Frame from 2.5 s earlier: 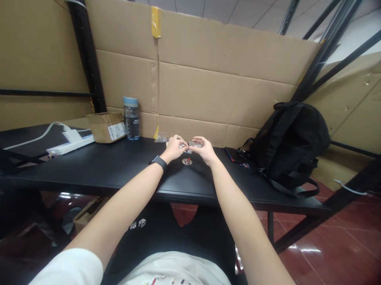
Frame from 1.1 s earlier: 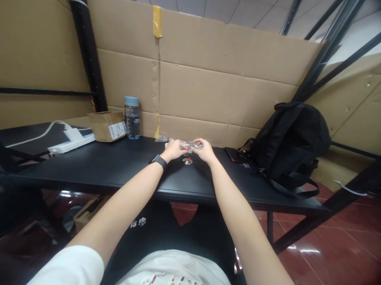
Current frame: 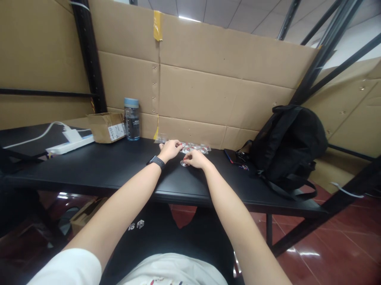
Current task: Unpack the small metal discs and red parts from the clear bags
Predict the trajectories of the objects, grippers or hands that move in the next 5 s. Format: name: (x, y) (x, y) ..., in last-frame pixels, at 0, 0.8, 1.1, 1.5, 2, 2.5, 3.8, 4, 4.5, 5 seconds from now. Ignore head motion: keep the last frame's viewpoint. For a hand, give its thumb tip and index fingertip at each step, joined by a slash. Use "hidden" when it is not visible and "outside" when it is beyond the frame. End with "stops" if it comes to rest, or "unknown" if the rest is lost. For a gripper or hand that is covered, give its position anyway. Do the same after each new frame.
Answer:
metal disc with red part: (185, 162) (189, 151) (188, 150) (186, 149) (188, 148) (189, 151) (208, 185) (204, 184) (203, 181) (195, 180)
small clear plastic bag: (161, 139) (161, 139) (161, 139) (161, 139) (162, 142) (188, 171) (196, 176) (195, 175) (195, 175) (194, 178)
left hand: (183, 146)/(182, 148) (187, 149)/(187, 151) (187, 150)/(187, 151) (179, 149)/(176, 149) (166, 150)/(164, 149) (184, 188)/(187, 180) (195, 201)/(202, 194) stops
right hand: (184, 162)/(184, 163) (188, 147)/(192, 149) (188, 148)/(188, 146) (186, 153)/(188, 146) (187, 152)/(189, 146) (189, 159)/(191, 152) (206, 193)/(204, 186) (206, 193)/(204, 184) (202, 186)/(202, 179) (200, 176)/(200, 171)

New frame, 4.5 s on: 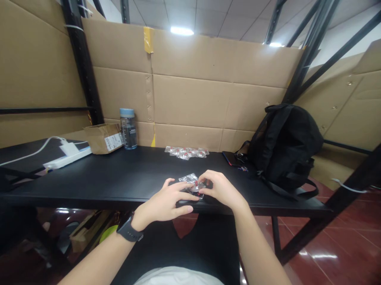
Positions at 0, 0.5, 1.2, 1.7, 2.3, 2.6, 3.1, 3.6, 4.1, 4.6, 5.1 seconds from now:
metal disc with red part: (200, 186) (192, 186) (190, 186) (186, 178) (187, 182) (187, 180) (185, 182) (184, 184) (190, 176) (190, 173) (195, 159)
small clear plastic bag: (189, 181) (190, 185) (190, 184) (186, 178) (187, 182) (187, 180) (185, 182) (184, 184) (190, 175) (189, 173) (195, 159)
left hand: (192, 209)/(200, 201) (191, 208)/(198, 201) (184, 186)/(185, 185) (177, 179)/(176, 171) (177, 185)/(186, 177) (177, 181)/(182, 173) (176, 178)/(177, 171) (178, 181)/(181, 181) (184, 189)/(191, 181) (183, 188)/(185, 180) (184, 187)/(185, 182)
right hand: (200, 191)/(199, 185) (197, 181)/(197, 176) (198, 184)/(197, 183) (196, 182)/(196, 186) (194, 187)/(186, 180) (194, 182)/(190, 179) (196, 182)/(194, 175) (190, 194)/(186, 191) (192, 185)/(188, 179) (191, 184)/(189, 176) (191, 165)/(193, 156)

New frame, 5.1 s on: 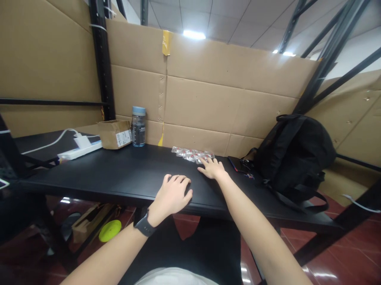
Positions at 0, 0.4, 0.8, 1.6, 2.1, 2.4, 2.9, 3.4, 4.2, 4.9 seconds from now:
left hand: (191, 189)/(192, 184) (177, 181)/(177, 173) stops
right hand: (198, 167)/(200, 158) (214, 197)/(212, 185) (214, 196)/(213, 185) unknown

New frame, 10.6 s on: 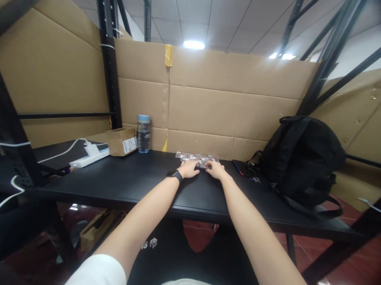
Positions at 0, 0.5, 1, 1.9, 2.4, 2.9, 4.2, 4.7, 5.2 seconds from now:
metal disc with red part: (202, 165) (201, 167) (204, 167) (204, 166) (203, 166) (197, 171) stops
small clear plastic bag: (202, 165) (201, 169) (203, 168) (203, 166) (203, 164) (203, 156) (164, 149) stops
left hand: (199, 171)/(201, 164) (198, 171)/(199, 165) (199, 166)/(197, 169) (200, 164)/(200, 166) (201, 162)/(202, 163) (197, 155)/(198, 157) (170, 159)/(170, 153) (176, 159)/(178, 156) (181, 160)/(183, 157)
right hand: (206, 170)/(205, 167) (203, 162)/(208, 165) (206, 159)/(207, 162) (207, 157)/(208, 159) (209, 155)/(208, 157) (207, 159)/(208, 155) (211, 167)/(208, 161) (208, 166)/(207, 158) (210, 167)/(211, 163)

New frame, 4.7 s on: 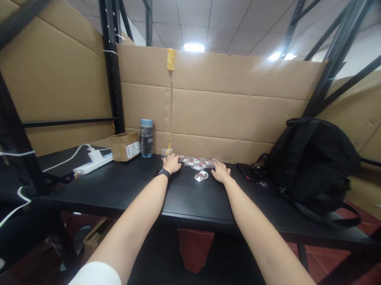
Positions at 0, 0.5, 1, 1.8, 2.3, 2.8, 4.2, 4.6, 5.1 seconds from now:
small clear plastic bag: (213, 164) (214, 164) (216, 164) (200, 168) (199, 168) (199, 166) (205, 158) (203, 158) (163, 155)
metal disc with red part: hidden (214, 165) (217, 164) (201, 164) (200, 165) (202, 164) (193, 178) stops
left hand: (180, 164)/(181, 161) (185, 165)/(187, 162) (194, 165)/(194, 163) (201, 175)/(202, 162) (202, 168)/(201, 163) (201, 163)/(200, 162) (193, 162)/(195, 155) (197, 163)/(202, 163) (168, 164)/(170, 161)
right hand: (213, 170)/(211, 162) (215, 171)/(216, 167) (219, 166)/(216, 161) (205, 164)/(205, 163) (207, 161)/(205, 163) (208, 161)/(205, 161) (209, 163)/(210, 164) (210, 160)/(209, 160) (207, 170)/(205, 165)

